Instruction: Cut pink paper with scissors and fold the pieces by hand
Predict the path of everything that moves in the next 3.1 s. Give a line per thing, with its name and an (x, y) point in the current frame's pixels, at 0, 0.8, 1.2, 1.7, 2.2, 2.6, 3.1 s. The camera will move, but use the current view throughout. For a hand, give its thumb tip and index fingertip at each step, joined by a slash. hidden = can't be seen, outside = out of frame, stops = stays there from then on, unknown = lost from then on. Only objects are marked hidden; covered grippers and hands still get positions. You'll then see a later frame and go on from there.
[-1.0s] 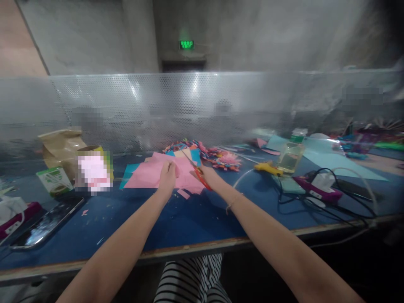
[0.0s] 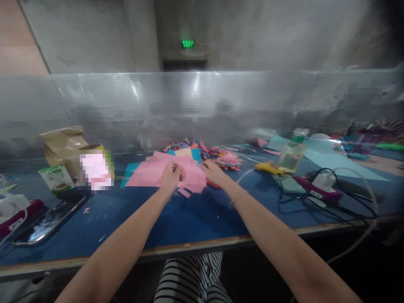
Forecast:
red and yellow scissors: (210, 180) (219, 174) stops
small pink paper strip: (179, 169) (187, 172) (186, 172) (189, 172) (188, 171) stops
left hand: (181, 166)/(179, 167) (187, 168)/(181, 168) (188, 172)/(184, 169) (187, 167)/(186, 170) (186, 169)/(186, 168) stops
right hand: (200, 166)/(200, 169) (189, 172)/(195, 176) (189, 172)/(193, 177) (192, 171)/(197, 176) (192, 174)/(198, 179) (193, 171)/(193, 175) (193, 177)/(190, 173)

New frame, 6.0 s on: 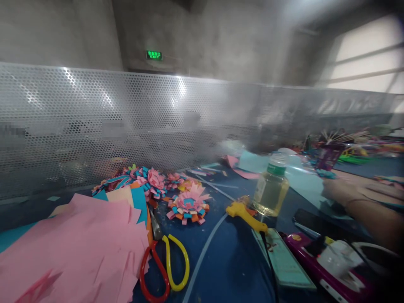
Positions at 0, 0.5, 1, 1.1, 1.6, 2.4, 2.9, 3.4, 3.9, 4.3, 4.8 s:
small pink paper strip: hidden hidden (91, 289) (85, 282) (81, 291) (82, 291) (82, 294) (88, 285) (84, 285) (88, 281) (78, 301)

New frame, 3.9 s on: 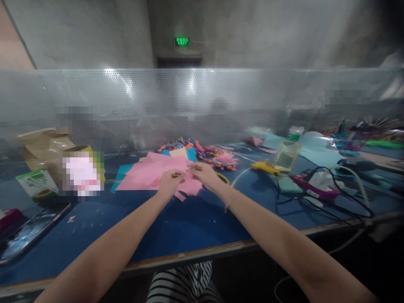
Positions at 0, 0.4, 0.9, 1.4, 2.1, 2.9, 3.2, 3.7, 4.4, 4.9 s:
right hand: (189, 171)/(187, 167) (190, 168)/(188, 164) (187, 171)/(188, 174) (186, 176)/(190, 180) (190, 175)/(188, 168) (193, 172)/(190, 171) (187, 173)/(187, 172) (188, 174)/(187, 172) (188, 176)/(187, 173) (188, 175)/(188, 177)

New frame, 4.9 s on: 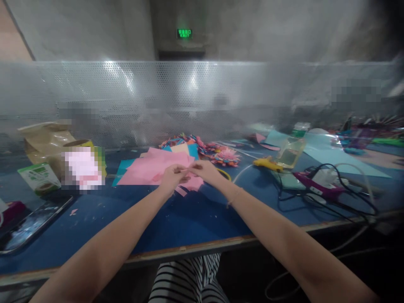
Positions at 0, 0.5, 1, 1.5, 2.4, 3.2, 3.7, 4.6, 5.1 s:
left hand: (190, 172)/(186, 170) (189, 170)/(185, 170) (186, 170)/(185, 173) (181, 166)/(179, 168) (187, 169)/(186, 172) (187, 172)/(183, 169) (184, 169)/(184, 168) (189, 169)/(185, 167) (188, 169)/(186, 169)
right hand: (190, 170)/(189, 172) (189, 169)/(189, 171) (190, 170)/(190, 172) (198, 164)/(196, 160) (190, 168)/(188, 161) (192, 172)/(189, 169) (190, 166)/(188, 165) (187, 169)/(189, 170) (190, 168)/(191, 172)

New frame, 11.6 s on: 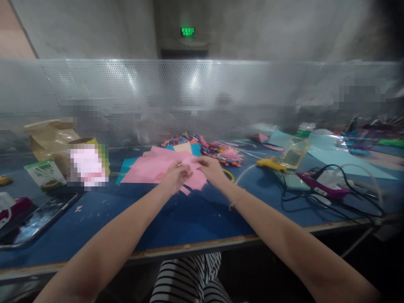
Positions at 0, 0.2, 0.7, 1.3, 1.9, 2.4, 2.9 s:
left hand: (190, 166)/(184, 163) (192, 167)/(186, 163) (191, 167)/(187, 162) (193, 166)/(193, 163) (192, 165)/(192, 164) (190, 164)/(188, 163) (191, 166)/(188, 163)

